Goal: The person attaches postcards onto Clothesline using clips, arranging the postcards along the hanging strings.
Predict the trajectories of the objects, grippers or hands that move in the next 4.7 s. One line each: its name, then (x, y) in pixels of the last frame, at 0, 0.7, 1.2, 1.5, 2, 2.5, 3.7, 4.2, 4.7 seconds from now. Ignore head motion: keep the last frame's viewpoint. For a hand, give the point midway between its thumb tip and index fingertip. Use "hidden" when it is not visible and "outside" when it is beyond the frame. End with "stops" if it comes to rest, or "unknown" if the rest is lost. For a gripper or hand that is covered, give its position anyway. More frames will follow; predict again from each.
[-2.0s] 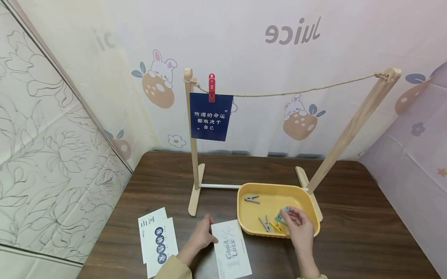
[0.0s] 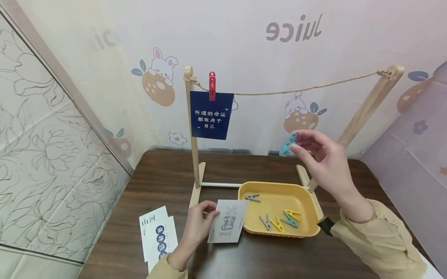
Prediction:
white Good Luck postcard: (228, 222) (239, 199) (247, 180) (251, 169) (253, 153) (254, 140) (252, 121) stops
light blue clothespin: (288, 144) (279, 112) (273, 96) (269, 91) (266, 84) (260, 80) (257, 81) stops
left hand: (225, 212) (234, 190) (240, 170) (243, 160) (247, 143) (245, 129) (244, 110) stops
right hand: (301, 142) (292, 108) (284, 91) (280, 85) (276, 77) (269, 71) stops

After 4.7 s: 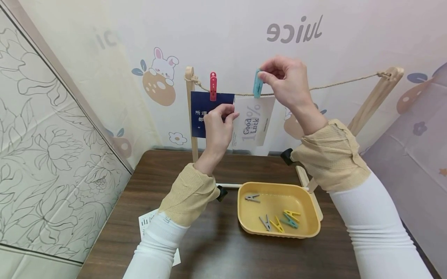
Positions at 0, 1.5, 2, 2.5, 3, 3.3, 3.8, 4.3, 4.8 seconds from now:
light blue clothespin: (258, 84) (256, 94) stops
left hand: (244, 109) (243, 110) (241, 112) (239, 117) (236, 130) (238, 147) (243, 171) (249, 190) (248, 202)
right hand: (267, 72) (263, 83) (264, 85) (272, 89) (284, 109) (287, 131) (289, 156) (293, 180) (300, 195)

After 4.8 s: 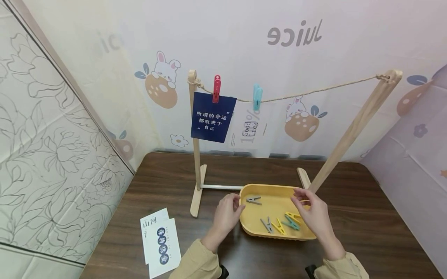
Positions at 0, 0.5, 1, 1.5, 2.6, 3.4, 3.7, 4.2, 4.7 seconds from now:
left hand: (249, 203) (247, 211) (248, 213) (248, 215) (249, 215) (249, 215) (249, 215) (249, 215) (241, 215)
right hand: (301, 196) (303, 206) (305, 213) (304, 216) (306, 221) (309, 224) (306, 221) (301, 215) (299, 214)

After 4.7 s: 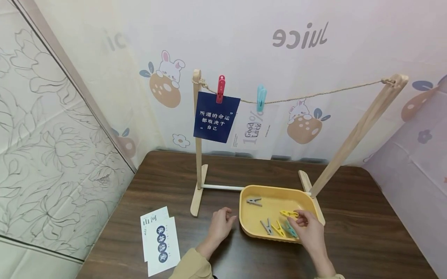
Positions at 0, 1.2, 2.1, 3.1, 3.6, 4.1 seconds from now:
left hand: (241, 216) (187, 228) (167, 240) (170, 242) (164, 241) (166, 244)

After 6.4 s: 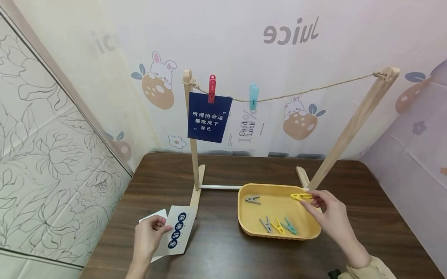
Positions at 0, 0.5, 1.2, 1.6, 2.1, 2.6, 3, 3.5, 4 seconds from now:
yellow clothespin: (301, 198) (302, 184) (306, 160) (308, 145) (310, 125) (308, 104) (306, 94) (304, 84) (304, 81)
white postcard with four navy circles: (177, 230) (196, 222) (227, 205) (241, 195) (255, 184) (265, 170) (274, 156) (287, 144) (288, 133)
left hand: (175, 228) (193, 221) (224, 205) (237, 196) (250, 183) (262, 168) (271, 155) (282, 143) (283, 131)
right hand: (313, 199) (316, 187) (319, 159) (322, 143) (324, 122) (320, 100) (317, 90) (315, 80) (314, 75)

